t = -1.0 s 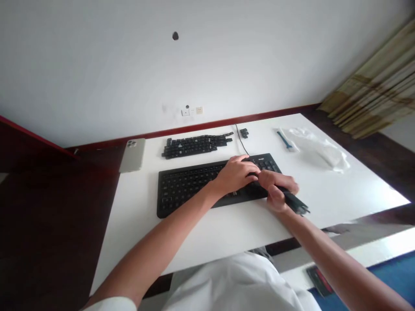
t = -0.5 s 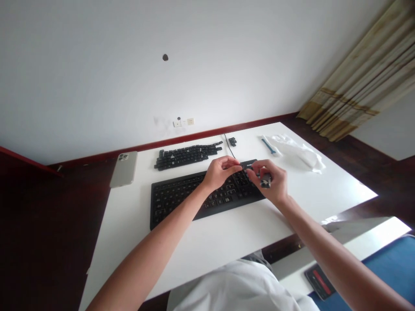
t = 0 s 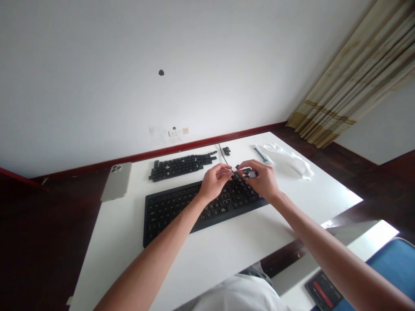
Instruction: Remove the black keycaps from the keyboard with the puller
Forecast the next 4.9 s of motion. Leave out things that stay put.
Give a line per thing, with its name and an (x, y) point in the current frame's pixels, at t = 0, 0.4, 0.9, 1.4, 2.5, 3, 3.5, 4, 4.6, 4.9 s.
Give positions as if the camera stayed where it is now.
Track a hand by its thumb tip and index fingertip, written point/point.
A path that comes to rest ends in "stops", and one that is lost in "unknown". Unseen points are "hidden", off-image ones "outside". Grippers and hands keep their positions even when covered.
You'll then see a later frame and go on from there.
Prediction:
black keycap puller tool: (248, 174) (242, 152) (236, 150) (235, 152) (270, 146) (266, 176) (259, 179) (255, 181) (261, 210) (264, 210)
black keycap: (237, 168) (234, 155) (230, 153) stops
left hand: (234, 173)/(233, 170) (233, 176)/(235, 175) (233, 177)/(236, 176) (233, 177)/(236, 176) (233, 176)/(236, 175) (238, 193)/(238, 189) (240, 213)/(239, 200) (239, 211)/(237, 197) (241, 207)/(237, 199) (241, 205)/(242, 192)
right hand: (241, 171)/(238, 168) (236, 155)/(237, 154) (232, 153)/(232, 152) (231, 155)/(231, 152) (257, 140)/(254, 150) (252, 171)/(260, 184) (247, 171)/(254, 185) (242, 176)/(251, 189) (242, 203)/(251, 215) (246, 202)/(252, 215)

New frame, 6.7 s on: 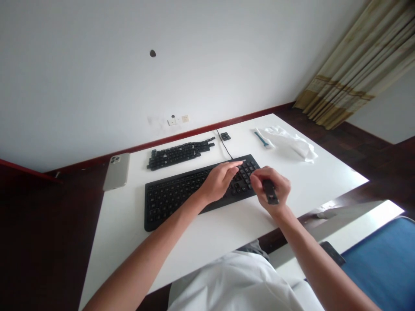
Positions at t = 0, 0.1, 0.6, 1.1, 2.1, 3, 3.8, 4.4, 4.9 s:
black keycap puller tool: (269, 190) (262, 186) (242, 178) (245, 139) (241, 135) (269, 173) (254, 188) (256, 205) (259, 210)
black keycap: hidden hidden (224, 166) (235, 141) (227, 141) stops
left hand: (238, 168)/(243, 162) (233, 161)/(242, 158) (225, 155)/(235, 161) (218, 153)/(224, 152) (224, 161)/(229, 161) (235, 196)/(235, 193) (235, 196)/(232, 195) (240, 192)/(246, 176) (238, 195)/(252, 183)
right hand: (252, 177)/(253, 180) (242, 177)/(244, 174) (233, 170)/(224, 170) (237, 142)/(236, 142) (234, 136)/(233, 136) (253, 163)/(259, 181) (235, 179)/(243, 198) (235, 191)/(243, 207) (239, 195)/(248, 210)

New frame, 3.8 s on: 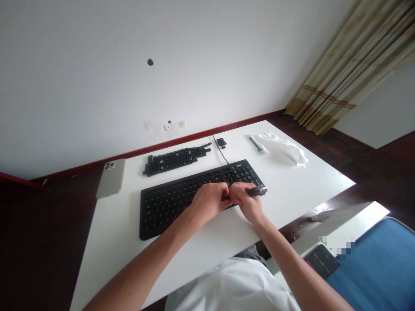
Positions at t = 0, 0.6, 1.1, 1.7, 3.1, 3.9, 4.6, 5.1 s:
black keycap puller tool: (250, 192) (252, 209) (255, 213) (263, 228) (241, 140) (232, 148) stops
black keycap: hidden hidden hidden hidden (229, 146) (225, 150) (222, 150) (221, 150)
left hand: (231, 200)/(228, 199) (236, 197)/(242, 180) (234, 200)/(247, 188) (238, 200)/(247, 186) (224, 174)/(225, 164) (233, 216)/(236, 176) (231, 215)/(232, 176) (231, 215)/(231, 177)
right hand: (231, 184)/(239, 202) (231, 196)/(239, 212) (236, 199)/(244, 215) (247, 206)/(246, 222) (230, 145)/(231, 143) (226, 150)/(230, 152) (223, 150)/(225, 151) (224, 148)/(227, 150)

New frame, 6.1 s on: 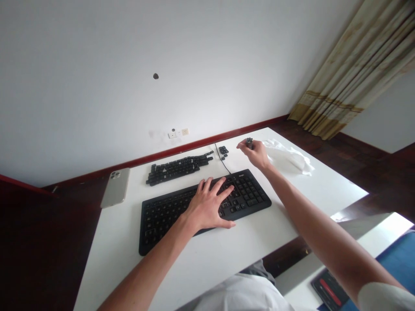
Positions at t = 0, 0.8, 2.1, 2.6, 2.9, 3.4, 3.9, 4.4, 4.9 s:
black keycap puller tool: hidden (267, 191) (259, 221) (268, 229) (274, 234) (231, 205) (228, 185) (246, 152) (239, 155)
black keycap: hidden hidden hidden hidden hidden hidden (212, 180) (236, 156) (229, 158)
left hand: (235, 226)/(233, 187) (240, 209)/(238, 208) (243, 210)/(250, 194) (242, 209)/(251, 194) (242, 207)/(249, 193) (226, 186)/(229, 178) (212, 171)/(220, 169) (244, 221)/(244, 189) (244, 223)/(236, 183)

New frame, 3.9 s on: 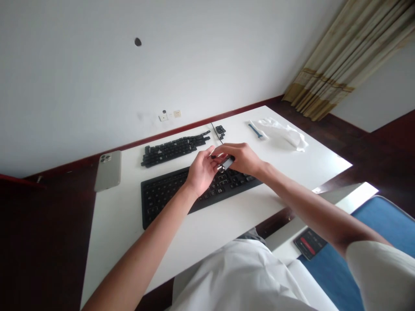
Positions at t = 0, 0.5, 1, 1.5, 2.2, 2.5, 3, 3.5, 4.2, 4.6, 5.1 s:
black keycap puller tool: (228, 162) (243, 131) (236, 134) (235, 133) (235, 132) (233, 133) (240, 125) (278, 151) (268, 163) (262, 173) (261, 185)
black keycap: (213, 156) (234, 135) (227, 137) stops
left hand: (211, 149)/(219, 147) (242, 195)/(243, 165) (242, 197)/(234, 161) (243, 197)/(233, 163) (243, 196)/(233, 161) (243, 196)/(233, 160) (241, 192)/(232, 159) (241, 190)/(240, 177) (243, 187)/(240, 181) (244, 187)/(240, 175) (246, 181)/(252, 166)
right hand: (226, 158)/(213, 155) (236, 133)/(238, 131) (229, 137)/(232, 135) (229, 135)/(228, 133) (228, 137)/(231, 136) (227, 137)/(230, 137) (230, 126)/(239, 131) (267, 138)/(271, 158) (253, 150)/(259, 170) (240, 167)/(251, 183) (240, 176)/(245, 190)

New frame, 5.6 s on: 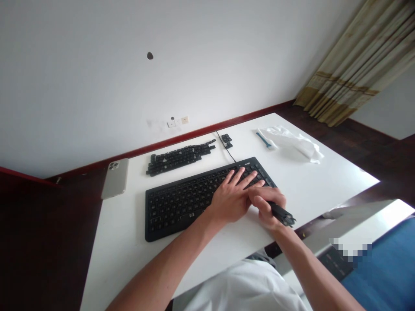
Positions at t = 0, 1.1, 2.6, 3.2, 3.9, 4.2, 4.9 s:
black keycap puller tool: (278, 211) (241, 181) (242, 139) (249, 134) (278, 130) (297, 145) (268, 136)
black keycap: hidden (223, 171) (233, 144) stops
left hand: (252, 197)/(264, 182) (227, 163)/(233, 167) (238, 216)/(239, 173) (231, 213)/(234, 171) stops
right hand: (254, 196)/(259, 212) (240, 178)/(223, 172) (234, 144)/(237, 144) (240, 137)/(241, 137) (266, 137)/(275, 130) (287, 148)/(293, 147) (268, 139)/(269, 138)

